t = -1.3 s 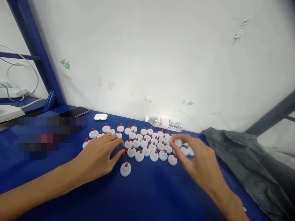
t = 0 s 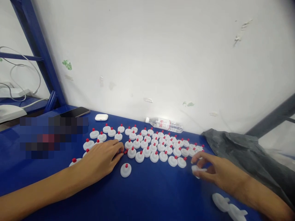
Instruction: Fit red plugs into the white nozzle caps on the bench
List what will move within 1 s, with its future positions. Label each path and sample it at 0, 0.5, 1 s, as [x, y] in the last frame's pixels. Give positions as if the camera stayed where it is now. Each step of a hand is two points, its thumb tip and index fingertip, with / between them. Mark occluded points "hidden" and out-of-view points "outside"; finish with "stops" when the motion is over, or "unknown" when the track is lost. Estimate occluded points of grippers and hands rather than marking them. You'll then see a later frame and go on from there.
white nozzle cap: [197, 171] [146, 164] [137, 174]
left hand: [120, 152]/[119, 157] [128, 157]/[135, 155] [125, 168]/[139, 172]
right hand: [195, 169]/[193, 166] [150, 169]/[146, 153] [142, 179]/[142, 162]

